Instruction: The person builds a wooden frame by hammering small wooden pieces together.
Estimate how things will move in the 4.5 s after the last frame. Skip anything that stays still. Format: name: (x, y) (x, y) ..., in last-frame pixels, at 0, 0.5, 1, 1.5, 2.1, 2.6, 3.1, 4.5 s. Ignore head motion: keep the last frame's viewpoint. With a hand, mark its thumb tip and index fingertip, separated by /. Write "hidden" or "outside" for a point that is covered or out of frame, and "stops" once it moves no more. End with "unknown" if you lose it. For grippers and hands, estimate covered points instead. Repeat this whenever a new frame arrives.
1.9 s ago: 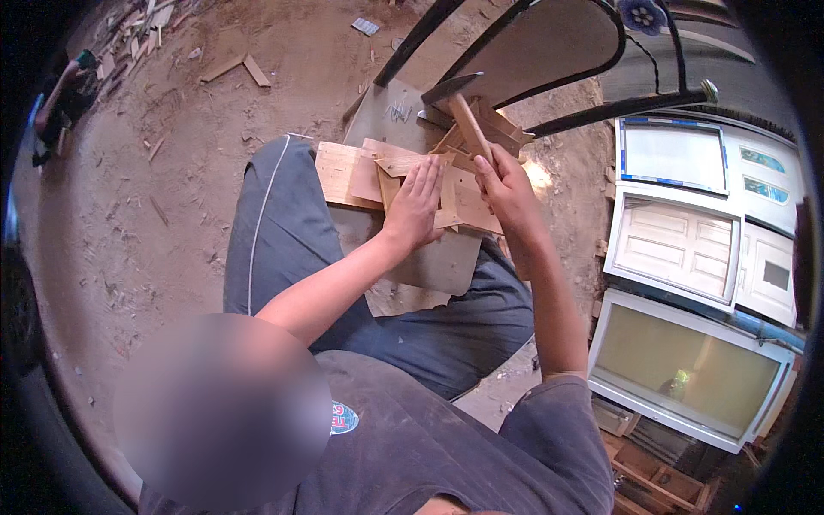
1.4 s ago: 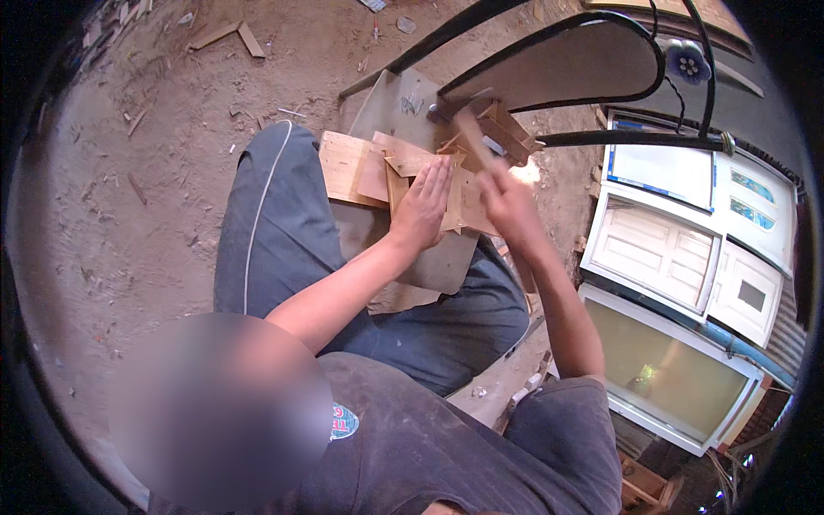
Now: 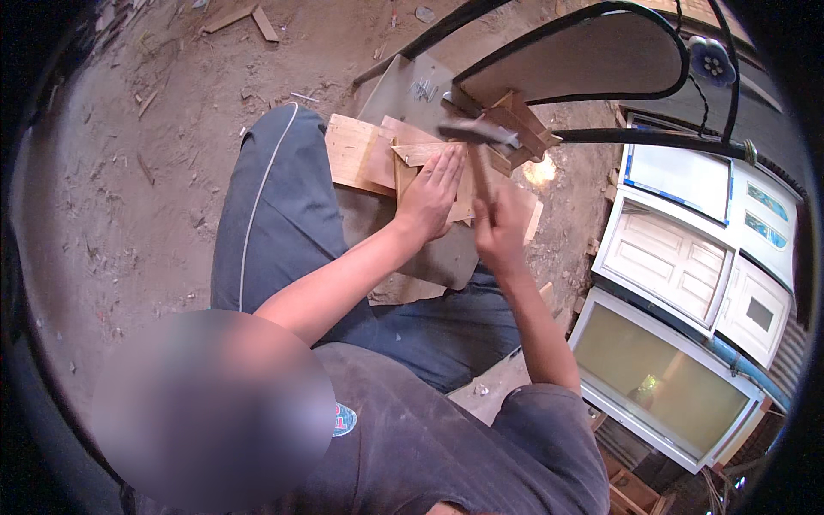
hammer with wooden handle: (484, 191) (468, 204) (450, 209) (484, 226) (457, 252) (436, 234) (427, 229) (435, 217)
light wooden square frame: (431, 182) (428, 180) (427, 180) (429, 180) (419, 167) (420, 172) stops
left hand: (445, 218)/(455, 162) (448, 205)/(453, 159) (452, 200)/(456, 155) (448, 218)/(452, 159) (380, 143)/(381, 118) (377, 151)/(374, 131) (363, 184)/(356, 165) (371, 194)/(369, 173)
right hand: (469, 201)/(478, 200) (461, 211)/(469, 207) (449, 216)/(459, 215) (472, 230)/(472, 234) (458, 230)/(461, 234) (436, 209)/(439, 220) (419, 206)/(429, 215) (424, 199)/(433, 202)

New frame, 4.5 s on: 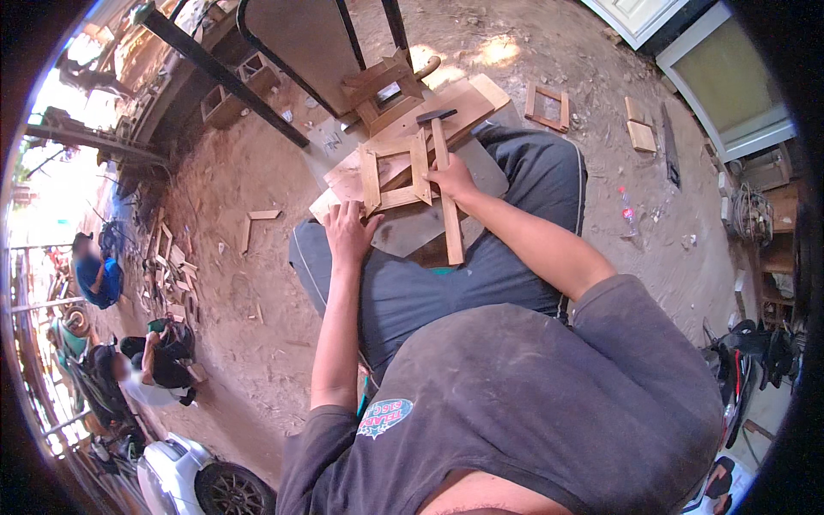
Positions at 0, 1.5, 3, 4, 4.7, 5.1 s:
hammer with wooden handle: (445, 174) (437, 109) (506, 168) (526, 184) (507, 188) (509, 193)
light wooden square frame: (394, 174) (406, 167) (399, 185) (415, 198) (398, 192) (316, 173)
left hand: (379, 214)/(363, 208) (363, 200)/(355, 194) (320, 210)/(346, 197) (321, 227)/(380, 225) (347, 223)/(363, 218) (303, 179)/(306, 179)
right hand: (423, 175)/(433, 170) (416, 119)/(431, 112) (480, 172)/(481, 170) (484, 208)/(489, 202) (470, 198)/(477, 187) (484, 178)/(485, 177)

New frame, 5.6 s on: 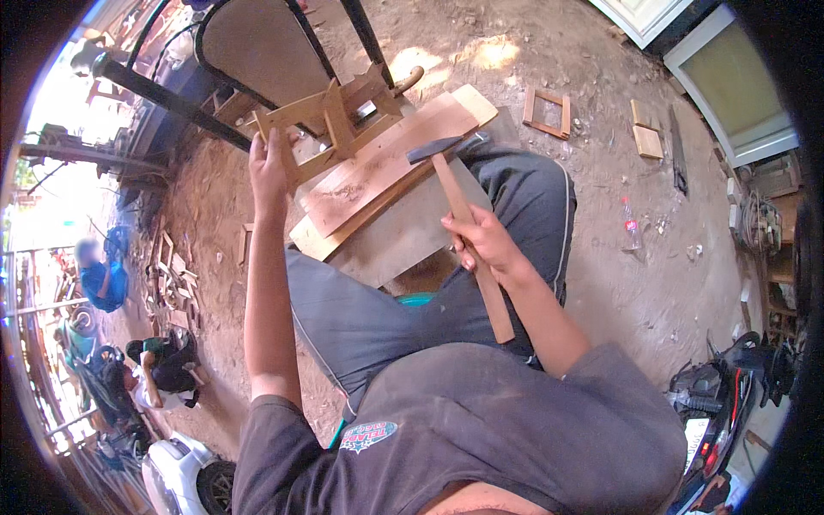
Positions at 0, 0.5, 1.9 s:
hammer with wooden handle: (465, 225) (468, 224) (497, 106)
light wooden square frame: (306, 131) (351, 112) (365, 113)
left hand: (273, 131)/(280, 127) (314, 110)/(315, 103) (301, 225)/(288, 226)
right hand: (444, 220)/(449, 223) (448, 225)/(456, 229) (474, 94)/(484, 97)

